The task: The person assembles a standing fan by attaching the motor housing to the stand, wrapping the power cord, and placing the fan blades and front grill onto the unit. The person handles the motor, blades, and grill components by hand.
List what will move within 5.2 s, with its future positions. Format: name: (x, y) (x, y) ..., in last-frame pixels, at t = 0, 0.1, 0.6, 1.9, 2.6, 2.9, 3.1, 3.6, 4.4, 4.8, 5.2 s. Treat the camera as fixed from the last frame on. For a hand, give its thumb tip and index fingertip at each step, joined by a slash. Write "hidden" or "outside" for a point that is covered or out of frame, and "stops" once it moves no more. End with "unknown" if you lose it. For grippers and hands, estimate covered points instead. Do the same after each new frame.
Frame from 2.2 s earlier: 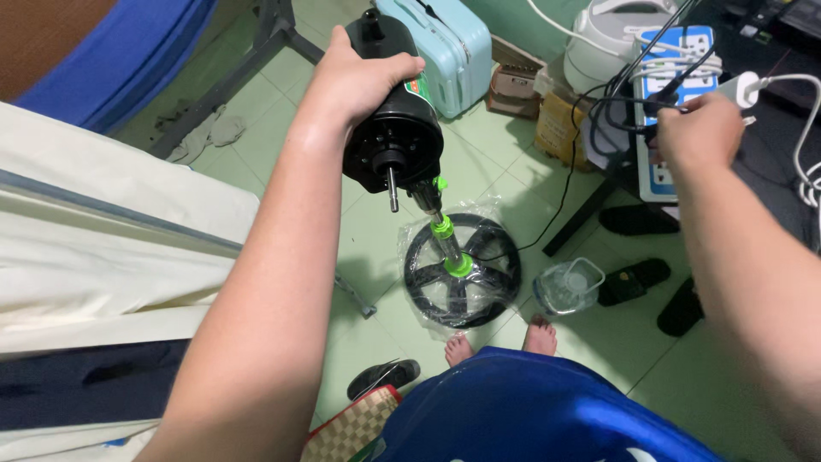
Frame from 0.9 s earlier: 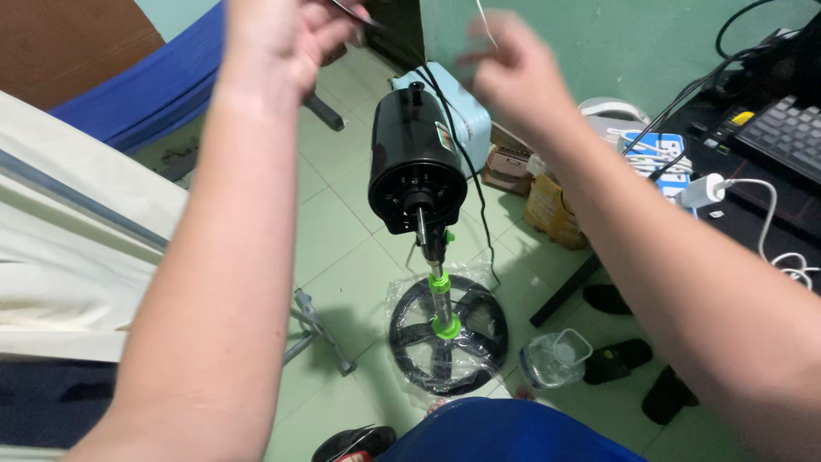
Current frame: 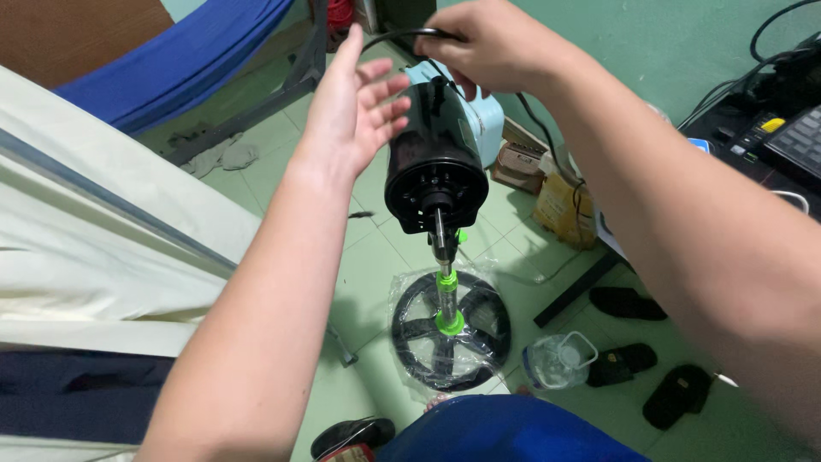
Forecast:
black power cord: (413, 32) (411, 24) (452, 33) (399, 21) (331, 23) (374, 33) (419, 34) (480, 74) (408, 39) (417, 91) (414, 100)
left hand: (349, 35)/(386, 65) (358, 17)/(394, 43) (211, 116)/(243, 115) (332, 55)/(344, 83) (203, 37)/(230, 70) (293, 34)/(326, 70) (406, 14)/(403, 44) (447, 83)/(437, 109) (360, 40)/(374, 65) (380, 111)/(390, 129) (357, 128)/(369, 143)
right hand: (425, 43)/(428, 60) (415, 36)/(423, 54) (496, 75)/(496, 80) (452, 53)/(451, 55) (427, 68)/(432, 78) (409, 45)/(414, 52) (430, 43)/(433, 40) (500, 71)/(499, 78) (463, 43)/(456, 32) (464, 54)/(467, 61) (484, 63)/(475, 81)

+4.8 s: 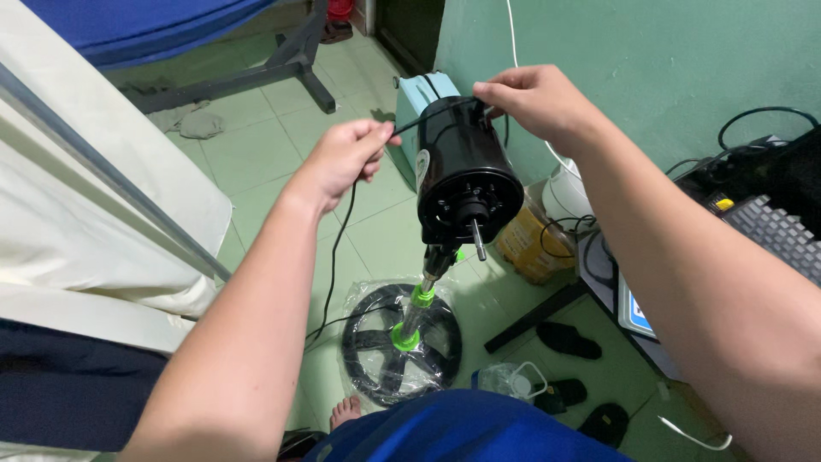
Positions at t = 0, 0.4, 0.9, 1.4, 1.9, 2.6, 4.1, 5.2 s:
black power cord: (430, 113) (424, 121) (421, 135) (443, 128) (440, 128) (481, 116) (468, 116) (484, 120)
left hand: (391, 125)/(396, 144) (364, 136)/(371, 152) (382, 193)/(382, 192) (443, 192)/(455, 198) (439, 198)/(450, 203) (452, 112)/(433, 98) (591, 250)/(560, 175) (540, 163)/(540, 171)
right hand: (482, 89)/(482, 95) (497, 101)/(485, 116) (483, 163)/(477, 159) (455, 216)/(440, 214) (469, 221)/(463, 205) (500, 182)/(498, 186) (542, 150)/(523, 149) (545, 163)/(534, 167)

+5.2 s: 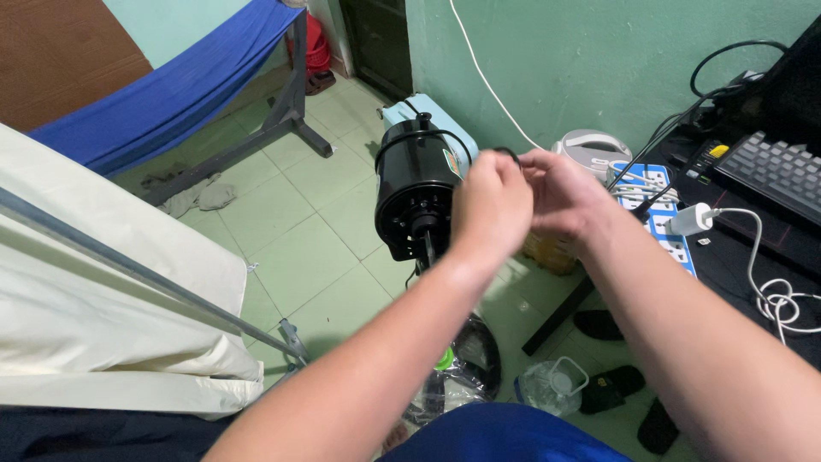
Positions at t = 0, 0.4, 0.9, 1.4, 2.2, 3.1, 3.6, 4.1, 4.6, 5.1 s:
black power cord: (449, 135) (525, 116) (515, 108) (454, 39) (437, 170) (390, 149) (347, 76) (349, 102) (342, 111) (308, 136)
left hand: (508, 163)/(511, 170) (494, 95)/(507, 94) (516, 119)/(517, 153) (474, 81)/(492, 55) (430, 199)/(485, 208) (411, 171)/(428, 143) (293, 112)/(328, 82) (285, 140)/(310, 134) (270, 142)/(319, 143) (280, 240)/(299, 271)
right hand: (517, 161)/(508, 167) (533, 147)/(522, 155) (539, 92)/(534, 108) (480, 89)/(465, 89) (415, 107)/(410, 104) (410, 124)/(404, 114) (464, 146)/(461, 136) (400, 281)/(398, 272) (339, 336)/(361, 330) (285, 211)/(296, 227)

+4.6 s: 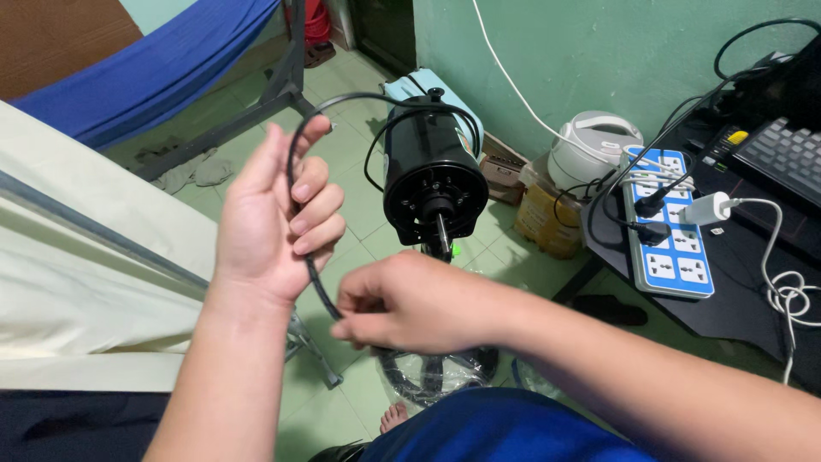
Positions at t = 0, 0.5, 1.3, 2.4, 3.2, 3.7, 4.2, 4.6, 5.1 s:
black power cord: (346, 98) (309, 123) (316, 74) (365, 139) (404, 118) (412, 120) (419, 127) (426, 132) (423, 126)
left hand: (269, 128)/(322, 131) (278, 232)/(298, 265) (67, 146)/(71, 188) (320, 324)/(320, 351) (382, 138)/(376, 140) (366, 168)/(365, 163) (405, 190)/(410, 194) (432, 179)/(451, 186) (429, 177)/(444, 187)
right hand: (339, 336)/(362, 329) (285, 204)/(296, 221) (470, 132)/(473, 134) (395, 109)/(406, 108) (413, 96)/(407, 93) (462, 98)/(448, 116) (479, 150)/(467, 156) (452, 194)/(439, 202) (476, 191)/(448, 190)

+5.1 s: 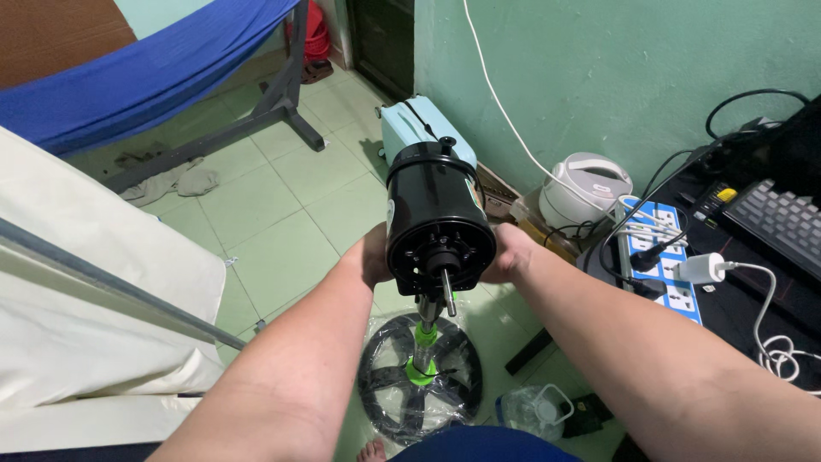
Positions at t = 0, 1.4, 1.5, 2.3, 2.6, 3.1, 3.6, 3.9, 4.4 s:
black power cord: (430, 162) (451, 158) (455, 158) (456, 162) (462, 165) (462, 174) (455, 182) (455, 184) (441, 179)
left hand: (433, 216)/(448, 226) (425, 131)/(429, 131) (422, 130)/(426, 132) (420, 132)/(426, 131) (420, 135)/(428, 137) (423, 145)/(429, 146) (406, 170)/(416, 175) (407, 171)/(429, 186) (388, 187)/(433, 206)
right hand: (479, 230)/(451, 227) (492, 210)/(481, 202) (492, 211)/(485, 206) (479, 238)/(468, 238) (478, 252)/(451, 247) (450, 230)/(425, 228) (434, 229)/(411, 230) (433, 215)/(412, 217) (443, 206)/(423, 210)

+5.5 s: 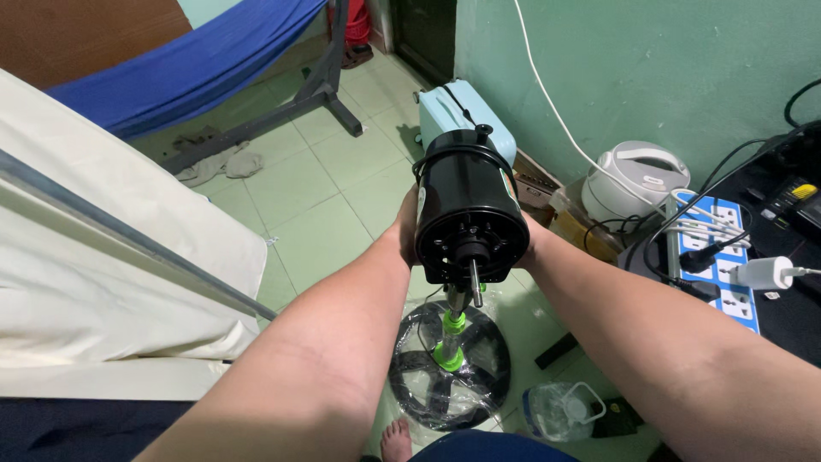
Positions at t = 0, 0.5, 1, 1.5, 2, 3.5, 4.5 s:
black power cord: (464, 150) (468, 149) (464, 141) (529, 133) (470, 129) (466, 133) (425, 139)
left hand: (443, 160)/(481, 173) (434, 165)/(470, 171) (431, 164)/(462, 171) (435, 114)/(449, 133) (422, 158)/(435, 161) (496, 105)/(487, 117) (405, 196)/(402, 198)
right hand: (468, 203)/(454, 203) (476, 178)/(465, 178) (581, 186)/(566, 175) (646, 75)/(626, 79) (587, 166)/(573, 173) (472, 134)/(463, 130) (491, 130)/(481, 119)

